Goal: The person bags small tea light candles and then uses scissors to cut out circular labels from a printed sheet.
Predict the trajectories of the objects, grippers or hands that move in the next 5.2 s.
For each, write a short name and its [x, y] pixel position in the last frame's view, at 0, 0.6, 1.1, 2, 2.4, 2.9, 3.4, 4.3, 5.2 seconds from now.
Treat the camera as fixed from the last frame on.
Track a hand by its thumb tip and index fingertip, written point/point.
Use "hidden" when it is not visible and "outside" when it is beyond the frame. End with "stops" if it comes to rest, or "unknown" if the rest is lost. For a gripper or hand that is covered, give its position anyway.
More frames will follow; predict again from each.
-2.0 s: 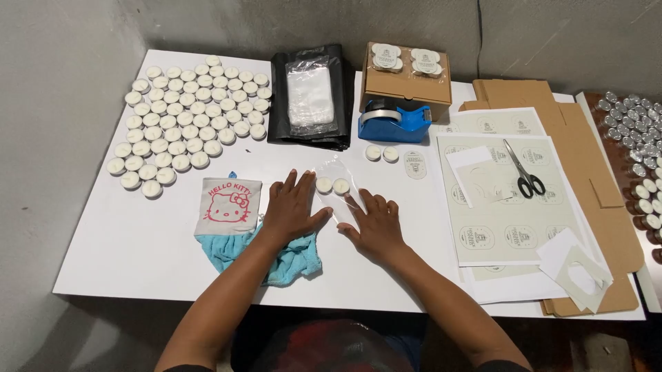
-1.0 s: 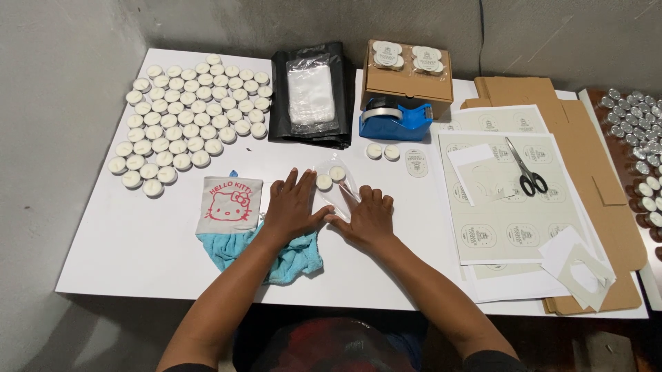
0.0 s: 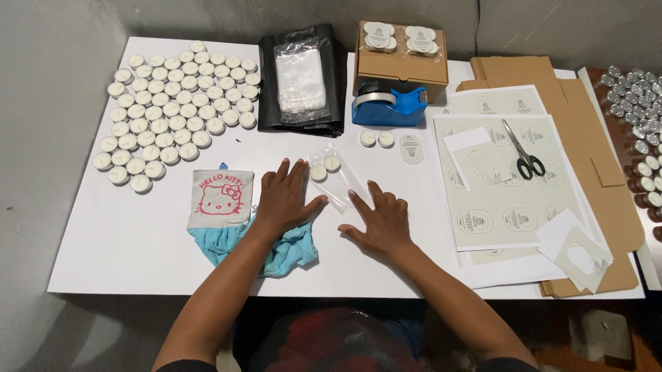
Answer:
white tea light candle: [386, 138] [386, 138] [385, 138] [382, 210] [369, 211] [347, 204] [344, 205] [328, 188] [328, 186]
right hand: [339, 225]/[354, 196] [384, 200]/[389, 186] [379, 145]/[395, 130] [381, 219]/[390, 202] [367, 221]/[376, 210] [345, 214]/[356, 213] [349, 219]/[356, 219] [333, 227]/[338, 199] [342, 231]/[348, 205]

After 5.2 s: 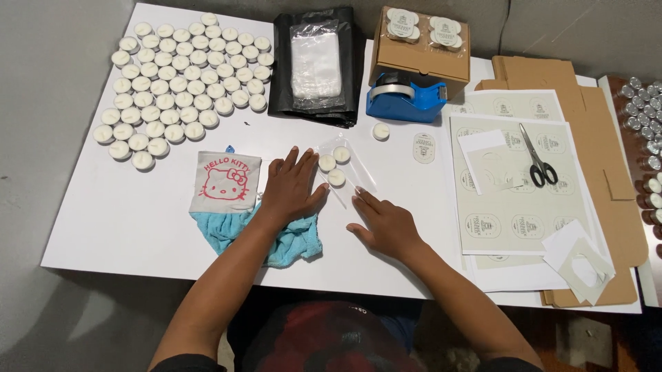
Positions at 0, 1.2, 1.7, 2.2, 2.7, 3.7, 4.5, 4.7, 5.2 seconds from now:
white tea light candle: [381, 131] [382, 133] [392, 156] [401, 189] [388, 204] [362, 195] [359, 188] [358, 185] [353, 178]
right hand: [349, 225]/[356, 199] [374, 138]/[390, 128] [386, 164]/[399, 150] [396, 198]/[407, 180] [383, 214]/[391, 195] [358, 202]/[371, 198] [349, 226]/[359, 204] [346, 226]/[358, 201] [340, 224]/[357, 194]

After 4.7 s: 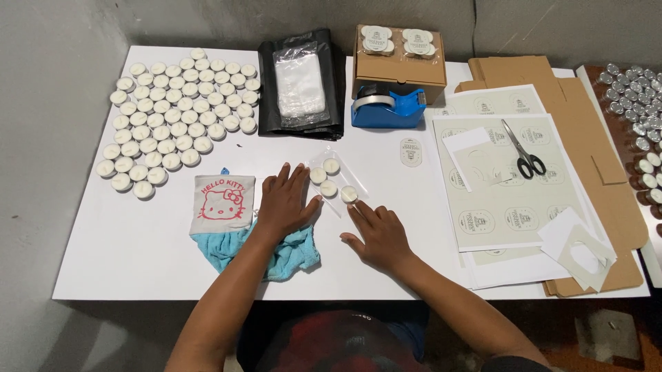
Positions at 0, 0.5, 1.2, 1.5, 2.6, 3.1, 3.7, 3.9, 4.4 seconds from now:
white tea light candle: [349, 193] [344, 187] [341, 178] stops
oval printed paper label: [411, 152] [411, 152] [411, 152] [411, 152] [411, 152] [411, 152] [401, 161] [392, 171] [384, 178]
right hand: [340, 234]/[351, 209] [335, 233]/[350, 203] [331, 227]/[346, 195] [330, 227]/[344, 194] [332, 233]/[338, 201] [385, 210]/[393, 192] [389, 191]/[402, 175] [386, 198]/[394, 185] [383, 190]/[401, 178]

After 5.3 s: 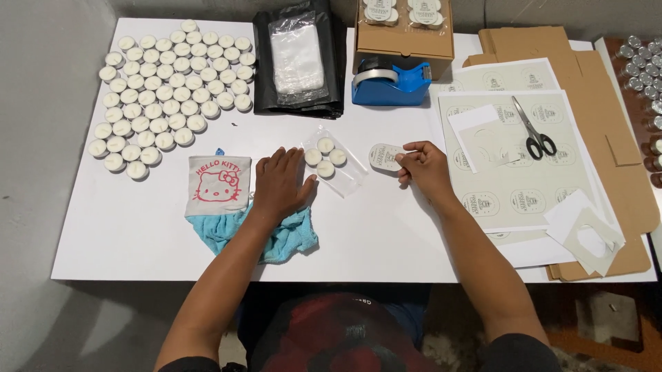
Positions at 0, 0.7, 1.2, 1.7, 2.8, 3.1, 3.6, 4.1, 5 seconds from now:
clear plastic bag: [334, 163] [336, 165] [340, 164] [341, 164] [344, 164] [342, 163] [342, 162] [344, 163] [357, 172]
white tea light candle: [312, 157] [319, 169] [324, 171] [324, 171] [324, 171] [324, 171] [324, 171] [324, 171] hidden
white tea light candle: [325, 169] [337, 172] [342, 175] [342, 175] [342, 175] [342, 175] [342, 175] [342, 175] hidden
oval printed paper label: [386, 157] [382, 170] [358, 162] [346, 161] [341, 161] [340, 160] [337, 161] [337, 159] [356, 174]
left hand: [313, 176]/[301, 154] [316, 188]/[306, 173] [312, 175]/[304, 154] [312, 175]/[311, 154] [318, 176]/[316, 152] [317, 176]/[316, 153] [317, 176]/[316, 153] [314, 154]/[317, 134] [327, 185]/[332, 172]
right hand: [399, 159]/[403, 151] [397, 170]/[399, 162] [376, 159]/[383, 152] [361, 162]/[372, 152] [390, 166]/[384, 167] [373, 178]/[359, 160] [356, 197]/[346, 163] [368, 186]/[375, 179] [382, 151]/[382, 150]

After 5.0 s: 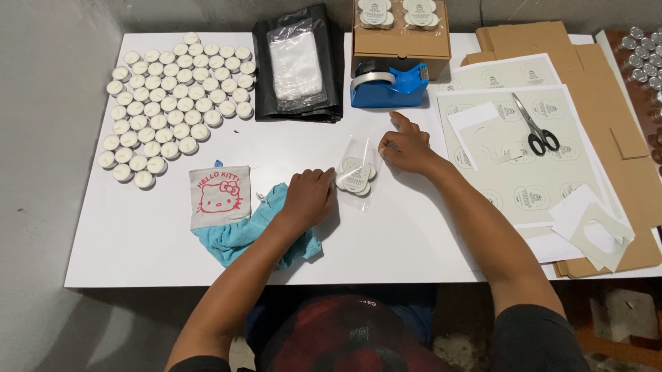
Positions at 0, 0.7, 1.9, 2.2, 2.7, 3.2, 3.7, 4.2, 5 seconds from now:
left hand: [328, 187]/[333, 175] [334, 166]/[328, 159] [348, 152]/[347, 156] [339, 152]/[337, 149] [332, 163]/[342, 157] [332, 168]/[338, 164] [329, 173]/[341, 163] [330, 184]/[336, 169] [336, 201]/[339, 168]
right hand: [383, 152]/[383, 151] [379, 145]/[373, 130] [375, 152]/[371, 151] [372, 154]/[368, 154] [379, 158]/[364, 156] [381, 160]/[367, 163] [380, 172]/[372, 164] [377, 171]/[369, 168] [355, 201]/[360, 164]

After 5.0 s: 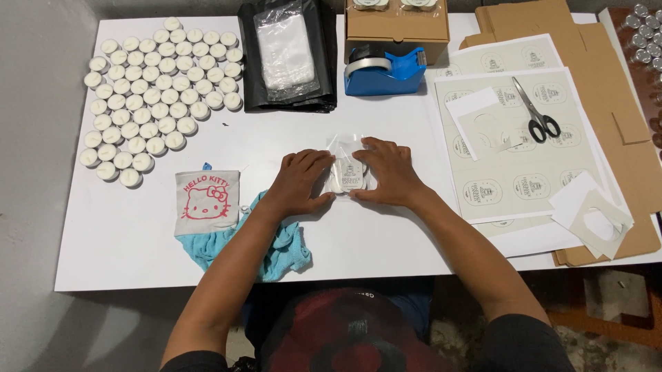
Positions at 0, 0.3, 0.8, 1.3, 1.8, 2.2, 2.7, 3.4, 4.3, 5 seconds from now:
clear plastic bag: [346, 167] [347, 167] [348, 168] [347, 169] [347, 168] [349, 168] [347, 168] [353, 149] [358, 137] [357, 139]
oval printed paper label: [350, 174] [350, 173] [349, 173] [349, 175] [348, 174] [349, 173] [348, 172] [353, 156] [356, 144] hidden
left hand: [333, 195]/[334, 160] [333, 195]/[334, 160] [323, 150]/[322, 152] [321, 147]/[325, 154] [326, 154]/[326, 154] [326, 159]/[326, 152] [326, 155]/[321, 144] [333, 140]/[329, 126] [332, 130]/[336, 123] [335, 141]/[336, 125]
right hand: [352, 195]/[356, 156] [350, 195]/[353, 156] [373, 153]/[371, 150] [368, 140]/[366, 141] [369, 156]/[370, 137] [370, 153]/[370, 139] [369, 153]/[367, 155] [376, 133]/[375, 137] [382, 127]/[382, 130] [381, 133]/[383, 136]

